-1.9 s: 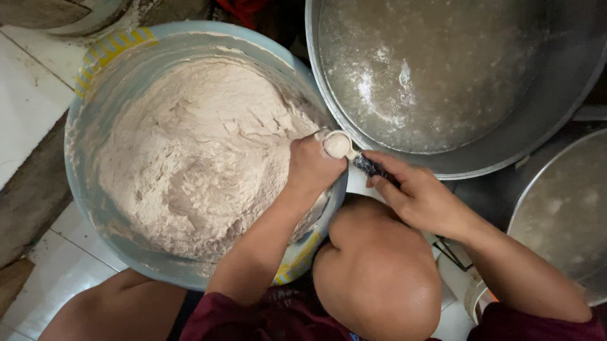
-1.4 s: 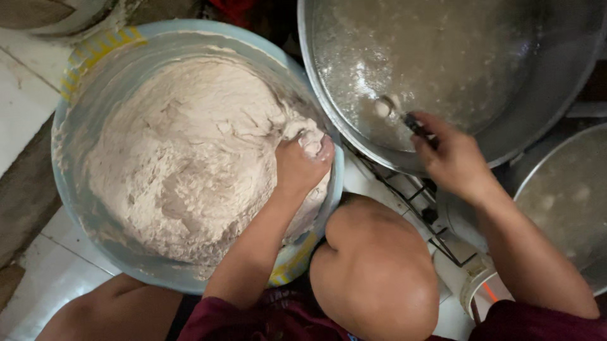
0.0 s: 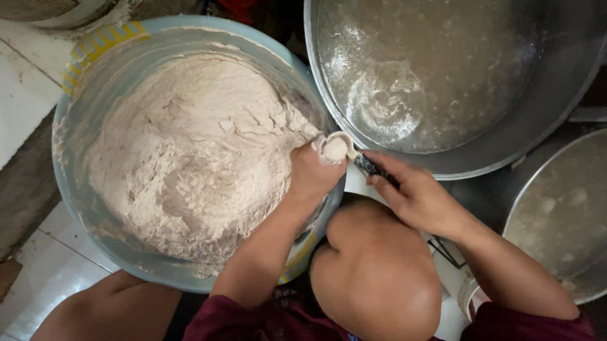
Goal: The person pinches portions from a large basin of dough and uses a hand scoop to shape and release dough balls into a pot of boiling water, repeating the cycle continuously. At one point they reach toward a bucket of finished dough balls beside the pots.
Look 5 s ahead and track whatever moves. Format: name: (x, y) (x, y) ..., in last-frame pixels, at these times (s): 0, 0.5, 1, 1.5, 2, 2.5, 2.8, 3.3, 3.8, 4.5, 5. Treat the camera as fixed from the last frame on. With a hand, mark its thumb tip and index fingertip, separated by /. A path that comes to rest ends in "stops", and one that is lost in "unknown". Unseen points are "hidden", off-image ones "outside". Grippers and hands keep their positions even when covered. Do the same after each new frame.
small cream scoop with black handle: (354, 155) (399, 126) (351, 155) (376, 74) (402, 51) (341, 148) (369, 100) (346, 141) (374, 88) (340, 143) (386, 74)
left hand: (346, 150)/(336, 145) (345, 149)/(327, 148) (341, 147)/(332, 142) (306, 120)/(273, 133) (329, 120)/(319, 132) (335, 135)/(324, 129) (330, 129)/(320, 127) (335, 133)/(328, 129) (329, 134)/(321, 137) (329, 140)/(315, 132) (329, 138)/(321, 141)
right hand: (384, 173)/(375, 145) (407, 155)/(405, 125) (380, 172)/(372, 145) (385, 98)/(375, 82) (405, 90)/(406, 70) (373, 162)/(361, 140) (386, 129)/(380, 103) (373, 152)/(364, 128) (391, 113)/(386, 89) (370, 153)/(357, 138) (396, 110)/(394, 86)

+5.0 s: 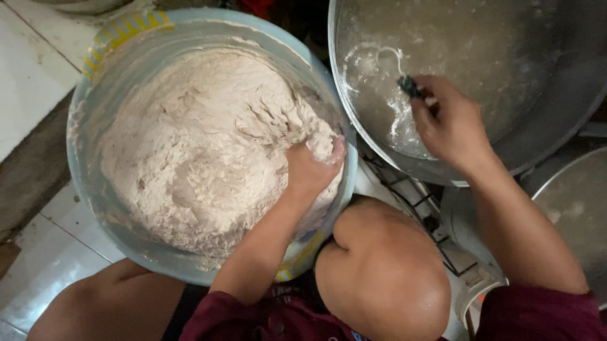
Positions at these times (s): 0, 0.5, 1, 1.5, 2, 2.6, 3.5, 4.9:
small cream scoop with black handle: (402, 79) (350, 159) (392, 55) (417, 37) (365, 138) (396, 95) (399, 129) (425, 83)
left hand: (341, 139)/(333, 141) (342, 143)/(333, 141) (326, 213)/(294, 204) (338, 121)/(322, 122) (345, 135)/(332, 136) (339, 131)/(331, 134) (344, 144)/(331, 146) (331, 109)/(324, 127)
right hand: (410, 114)/(409, 91) (378, 170)/(368, 153) (408, 80)/(406, 58) (425, 74)/(428, 50) (388, 162)/(383, 139) (406, 127)/(404, 97) (409, 154)/(407, 122) (436, 114)/(442, 89)

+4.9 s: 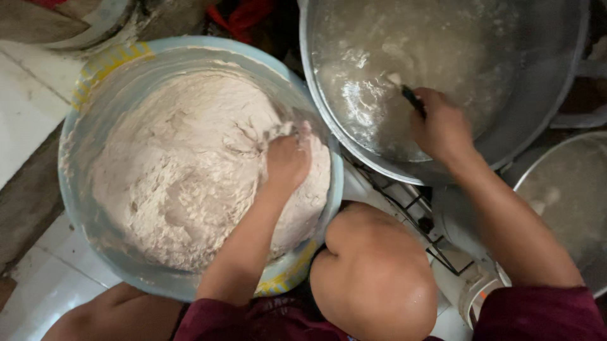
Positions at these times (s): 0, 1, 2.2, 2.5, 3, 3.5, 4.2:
small cream scoop with black handle: (402, 88) (358, 166) (398, 141) (375, 155) (372, 164) (384, 156) (398, 126)
left hand: (314, 119)/(310, 137) (324, 149)/(321, 148) (336, 156)/(324, 161) (339, 154)/(326, 158) (339, 160)/(325, 158) (342, 157)/(329, 158) (327, 179)/(293, 176)
right hand: (415, 116)/(418, 93) (385, 182)/(370, 167) (408, 166)/(402, 141) (397, 176)/(384, 155) (398, 181)/(383, 160) (406, 177)/(393, 157) (404, 151)/(392, 137)

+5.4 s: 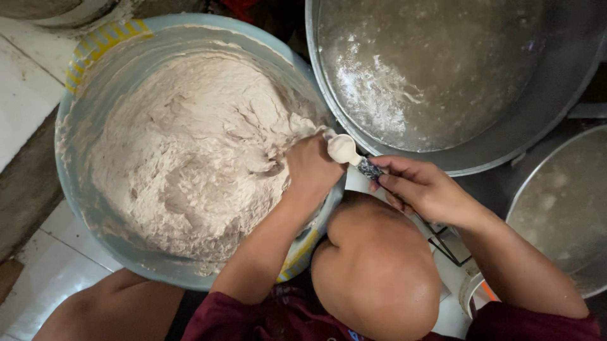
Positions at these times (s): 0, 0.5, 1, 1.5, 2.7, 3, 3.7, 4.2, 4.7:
small cream scoop with black handle: (358, 162) (413, 122) (362, 162) (415, 122) (375, 154) (366, 166) (451, 77) (370, 149) (392, 135)
left hand: (344, 151)/(334, 141) (340, 142)/(330, 149) (345, 150)/(333, 146) (341, 145)/(329, 145) (353, 153)/(339, 153) (348, 151)/(342, 145) (332, 112)/(318, 126) (345, 147)/(329, 146) (341, 142)/(326, 143)
right hand: (391, 176)/(375, 165) (421, 146)/(413, 130) (395, 174)/(378, 158) (423, 151)/(415, 131) (408, 173)/(393, 148) (398, 170)/(377, 158) (448, 106)/(463, 77) (397, 168)/(382, 153) (410, 155)/(397, 135)

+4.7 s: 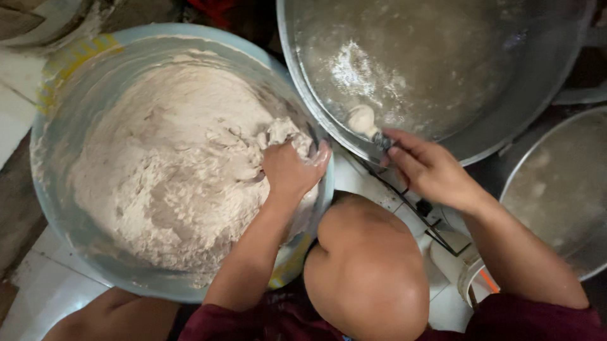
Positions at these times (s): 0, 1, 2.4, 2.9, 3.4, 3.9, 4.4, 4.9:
small cream scoop with black handle: (377, 135) (373, 139) (402, 128) (343, 163) (417, 51) (370, 131) (309, 167) (313, 157)
large mass of pale dough: (185, 169) (179, 170) (177, 169) (189, 175) (209, 176) (197, 176) (197, 180) (187, 176)
left hand: (326, 145)/(311, 146) (328, 147)/(313, 147) (333, 150)/(317, 158) (318, 160)/(305, 154) (169, 212)/(157, 214) (307, 128)/(280, 139) (74, 148)/(62, 143) (293, 158)/(284, 148)
right hand: (395, 154)/(382, 135) (392, 161)/(378, 137) (412, 151)/(404, 131) (373, 166)/(353, 155) (422, 90)/(425, 52) (383, 167)/(391, 121) (333, 203)/(318, 157) (331, 191)/(321, 148)

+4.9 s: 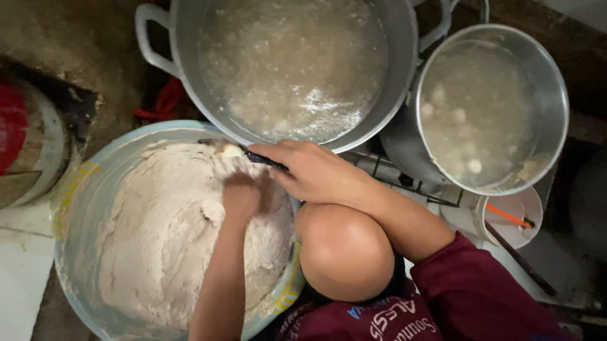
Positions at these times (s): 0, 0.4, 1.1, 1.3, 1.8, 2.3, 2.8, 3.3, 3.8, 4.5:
small cream scoop with black handle: (249, 155) (253, 153) (261, 131) (263, 130) (428, 162) (438, 229) (508, 256) hidden hidden hidden
large mass of pale dough: (190, 232) (187, 229) (191, 212) (190, 215) (191, 210) (186, 224) (193, 210) (190, 185) (198, 172) (191, 198)
long dark-handled ladle: (517, 256) (517, 256) (517, 256) (517, 256) (517, 256) (517, 256) (500, 247) outside outside outside
left hand: (267, 181)/(257, 177) (276, 261)/(244, 251) (250, 232)/(233, 229) (252, 216)/(230, 221) (244, 217)/(218, 227) (244, 227)/(212, 232) (240, 222)/(209, 232) (232, 220)/(221, 210) (237, 218)/(222, 214) (237, 231)/(218, 229)
right hand: (275, 174)/(250, 147) (277, 174)/(254, 143) (270, 164)/(263, 126) (276, 163)/(273, 124) (403, 174)/(403, 163) (443, 236)/(445, 217) (514, 267)/(516, 256) (586, 294)/(604, 298) (595, 278)/outside (553, 262)/(563, 262)

